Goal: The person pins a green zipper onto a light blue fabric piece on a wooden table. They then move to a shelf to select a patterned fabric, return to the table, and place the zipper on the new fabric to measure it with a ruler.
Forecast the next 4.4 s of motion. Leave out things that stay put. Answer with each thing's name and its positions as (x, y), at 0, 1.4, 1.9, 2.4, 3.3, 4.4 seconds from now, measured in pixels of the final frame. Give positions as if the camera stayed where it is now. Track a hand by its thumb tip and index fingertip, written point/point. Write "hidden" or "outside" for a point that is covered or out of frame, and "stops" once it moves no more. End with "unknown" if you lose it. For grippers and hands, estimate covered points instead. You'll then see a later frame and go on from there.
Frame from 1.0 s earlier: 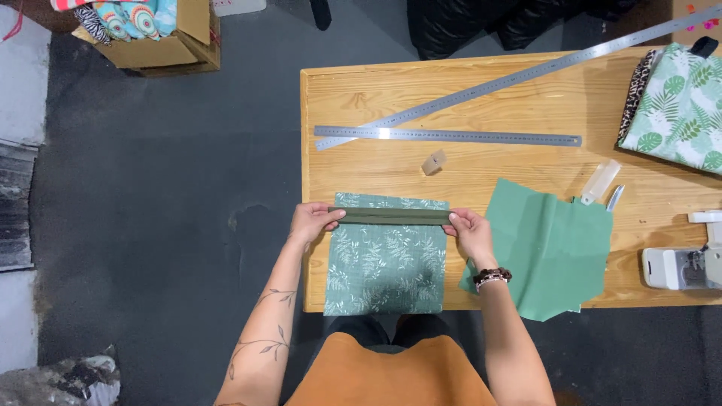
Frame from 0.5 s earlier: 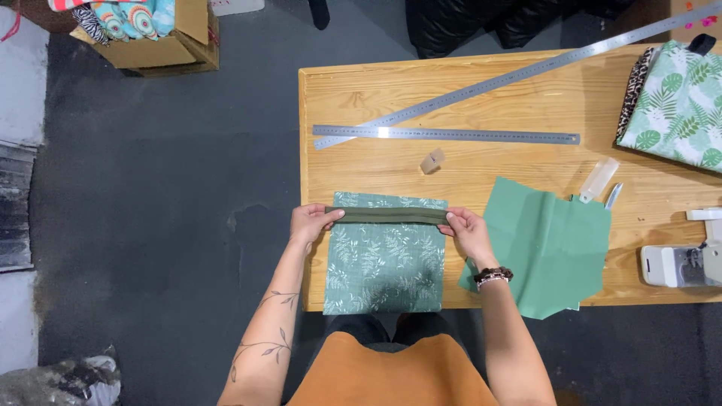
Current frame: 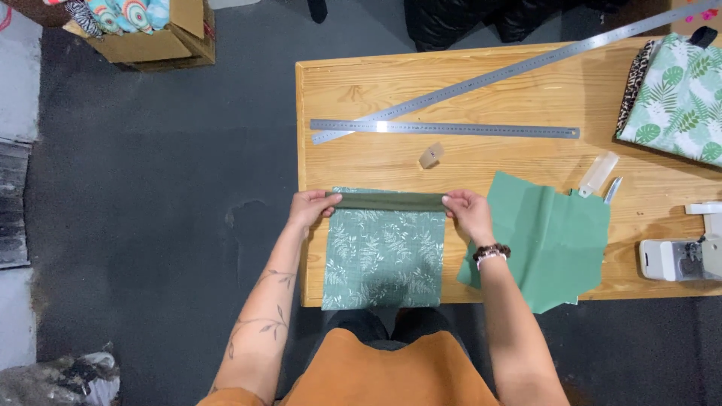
dark green zipper: (390, 202) (392, 192) (394, 192) (393, 193) (395, 244) (599, 262)
left hand: (342, 199)/(334, 195) (340, 187)/(335, 182) (340, 189)/(335, 183) (341, 188)/(336, 183) (395, 253)/(408, 232) (602, 259)/(595, 259)
right hand: (443, 201)/(447, 194) (447, 194)/(447, 192) (446, 195)/(448, 192) (448, 194)/(450, 192) (393, 253)/(394, 242) (615, 173)/(623, 173)

